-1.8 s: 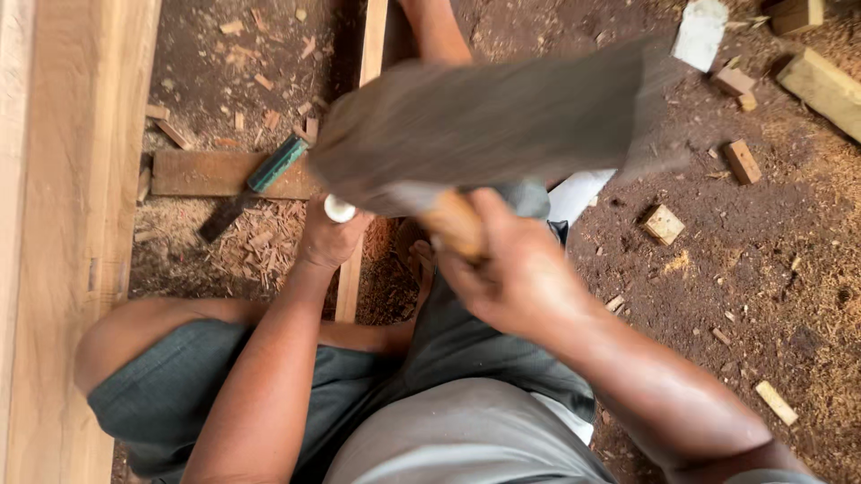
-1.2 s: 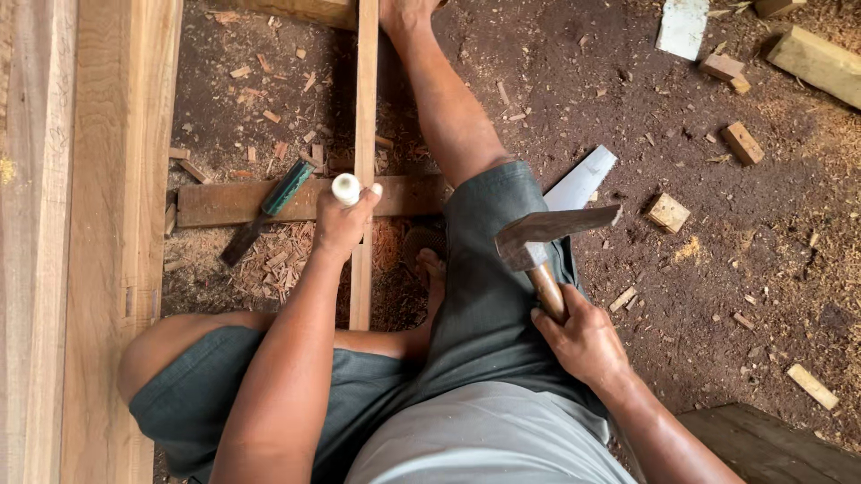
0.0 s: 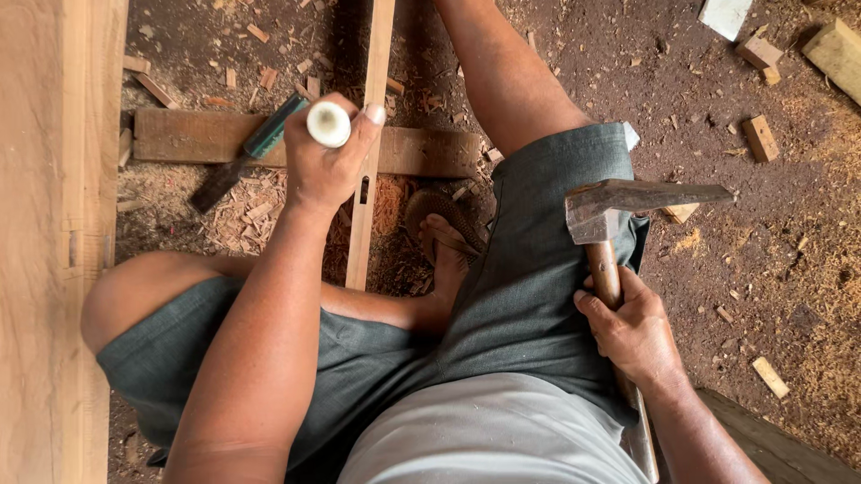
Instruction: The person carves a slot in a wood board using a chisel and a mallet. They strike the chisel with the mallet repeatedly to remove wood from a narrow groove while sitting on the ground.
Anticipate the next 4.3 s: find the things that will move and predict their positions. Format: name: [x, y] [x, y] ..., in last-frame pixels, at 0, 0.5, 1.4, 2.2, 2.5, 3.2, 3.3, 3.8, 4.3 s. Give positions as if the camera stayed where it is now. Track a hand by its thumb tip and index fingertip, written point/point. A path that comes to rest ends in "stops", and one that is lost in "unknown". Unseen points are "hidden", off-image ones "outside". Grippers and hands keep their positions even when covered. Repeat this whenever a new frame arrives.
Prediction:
white-handled chisel: [331, 130] [350, 125] [362, 114] [373, 107] [341, 101] [363, 104] stops
left hand: [375, 109]/[360, 140] [394, 109]/[376, 140] [402, 102]/[392, 128] [410, 98]/[402, 115] [385, 85]/[376, 108] [403, 94]/[398, 110] [413, 99]/[401, 119] [412, 100]/[404, 112] [411, 103]/[402, 119]

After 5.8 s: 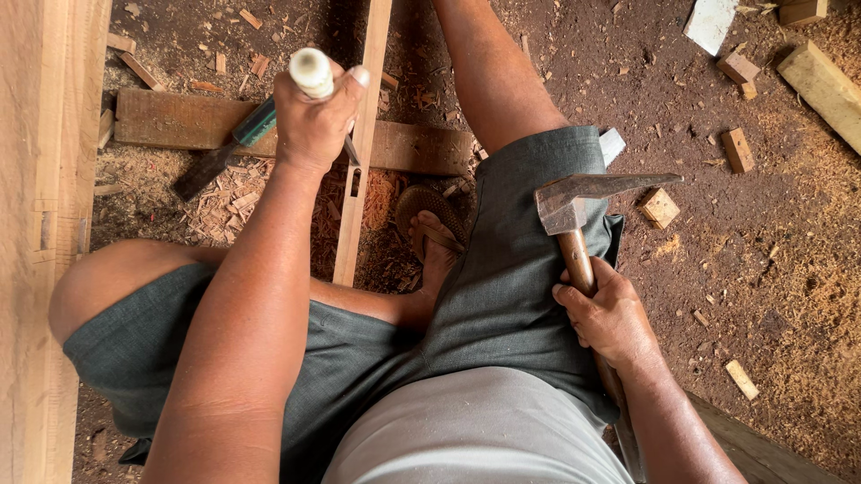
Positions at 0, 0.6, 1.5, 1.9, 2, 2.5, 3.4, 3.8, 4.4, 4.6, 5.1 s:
adze-style hammer with wooden handle: [570, 239] [574, 240] [573, 235] [575, 230] [575, 228] [577, 227] [576, 229] [572, 228] [572, 230] [614, 190] [467, 173]
white-handled chisel: [320, 91] [252, 122] [260, 113] [336, 53] [347, 63] [364, 56] [355, 54] [366, 61] [369, 68] [373, 83] [359, 124]
left hand: [360, 69]/[354, 93] [209, 81]/[215, 84] [206, 50]/[225, 68] [370, 29]/[374, 40] [385, 42]/[391, 48] [403, 47]/[402, 60] [392, 36]/[388, 51] [401, 51]/[393, 67] [406, 61]/[396, 80] [412, 71]/[401, 90] [389, 118]/[391, 123]
right hand: [557, 290]/[564, 281] [557, 289]/[564, 280] [557, 287]/[564, 277] [560, 282]/[567, 272] [562, 281]/[568, 271] [561, 279]/[568, 271] [561, 280]/[567, 272] [559, 281]/[566, 273] [558, 278]/[570, 266] [577, 241]/[589, 219] [485, 217]/[504, 203]

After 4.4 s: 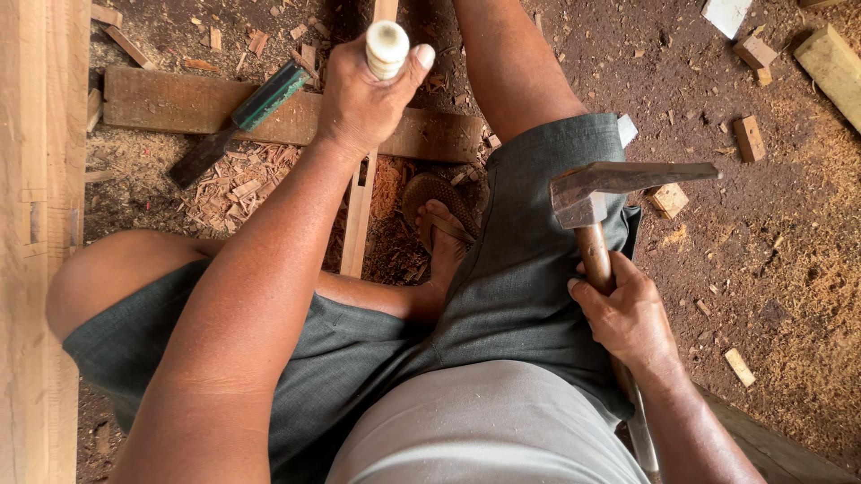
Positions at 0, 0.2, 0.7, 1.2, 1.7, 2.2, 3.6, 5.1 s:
adze-style hammer with wooden handle: [589, 234] [645, 202] [486, 176] [608, 207] [602, 195] [603, 190] stops
white-handled chisel: [385, 60] [389, 77] [370, 119] outside [290, 98] [328, 89] [364, 82] [343, 71]
left hand: [425, 54]/[412, 74] [431, 66]/[417, 86] [402, 113]/[404, 119] outside [327, 76]/[325, 98] [371, 65]/[357, 101] [407, 74]/[394, 94] [390, 53]/[379, 78]
right hand: [573, 283]/[585, 270] [604, 253]/[616, 231] [504, 222]/[523, 207] [583, 258]/[594, 247] [578, 251]/[587, 238] stops

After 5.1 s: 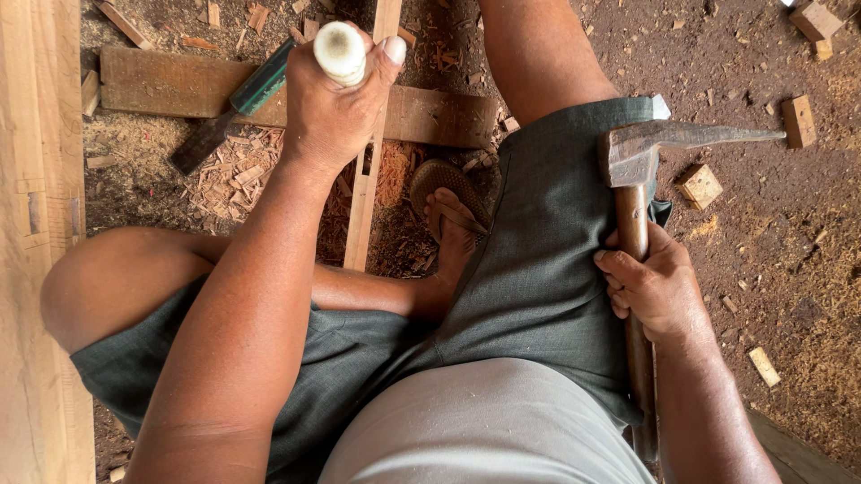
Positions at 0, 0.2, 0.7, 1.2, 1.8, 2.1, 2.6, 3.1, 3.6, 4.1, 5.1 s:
adze-style hammer with wooden handle: [630, 196] [629, 196] [628, 194] [627, 194] [626, 197] [621, 197] [620, 197] [619, 196] [622, 195] [622, 193] [461, 182]
white-handled chisel: [344, 66] [352, 66] [380, 62] [405, 84] [389, 89] [396, 90] [392, 80] [372, 71] [359, 69] [379, 117] [366, 157]
left hand: [397, 46]/[385, 73] [401, 52]/[389, 81] [422, 44]/[414, 57] [443, 76]/[423, 87] [435, 81]/[411, 100] [444, 82]/[423, 96] [438, 74]/[420, 88] [414, 59]/[403, 72] [407, 59]/[395, 79] [425, 104]/[403, 121] [416, 146]/[409, 134]
right hand: [599, 258]/[611, 245] [598, 257]/[610, 245] [597, 256]/[610, 245] [596, 254]/[608, 243] [596, 256]/[607, 243] [593, 256]/[604, 243] [591, 257]/[603, 242] [593, 257]/[604, 244] [594, 256]/[605, 243] [594, 255]/[604, 241] [506, 227]/[519, 208]

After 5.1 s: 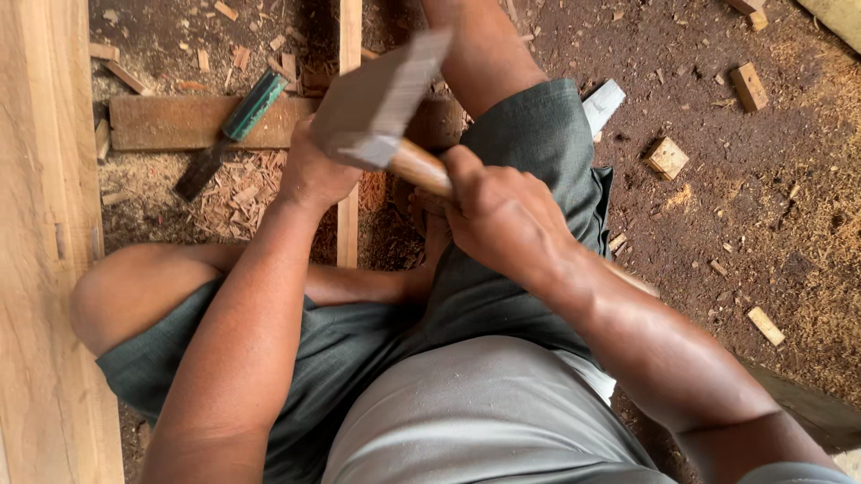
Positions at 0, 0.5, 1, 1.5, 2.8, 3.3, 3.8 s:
adze-style hammer with wooden handle: [408, 161] [593, 171] [590, 147] [594, 141] [579, 135] [509, 150] [395, 157]
white-handled chisel: [330, 155] [327, 173] [270, 167] [308, 215] [318, 213] [331, 124] [332, 140]
left hand: [377, 143]/[370, 134] [367, 151]/[350, 166] [312, 153]/[271, 143] [348, 202]/[331, 204] [362, 207]/[342, 201] [366, 131]/[354, 133] [369, 137]/[359, 121]
right hand: [453, 196]/[461, 177] [569, 204]/[583, 191] [567, 197]/[577, 187] [571, 195]/[580, 186] [561, 190]/[569, 178] [490, 204]/[513, 183] [430, 193]/[446, 168]

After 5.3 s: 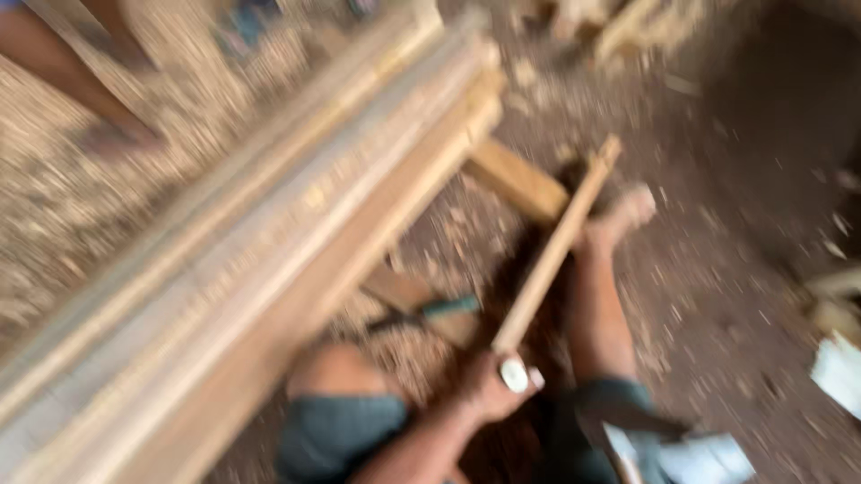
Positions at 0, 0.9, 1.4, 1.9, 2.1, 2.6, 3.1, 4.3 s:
adze-style hammer with wooden handle: [630, 464] [635, 427] [631, 397] [622, 392] stops
white-handled chisel: [513, 375] [483, 298] [445, 324] [469, 329] stops
left hand: [538, 377]/[517, 370] [508, 290]/[488, 306] [477, 317]/[468, 312] [495, 334]/[484, 330] stops
right hand: [559, 262]/[573, 238] [605, 452]/[615, 452] [606, 432]/[614, 429] [599, 430]/[606, 426] stops

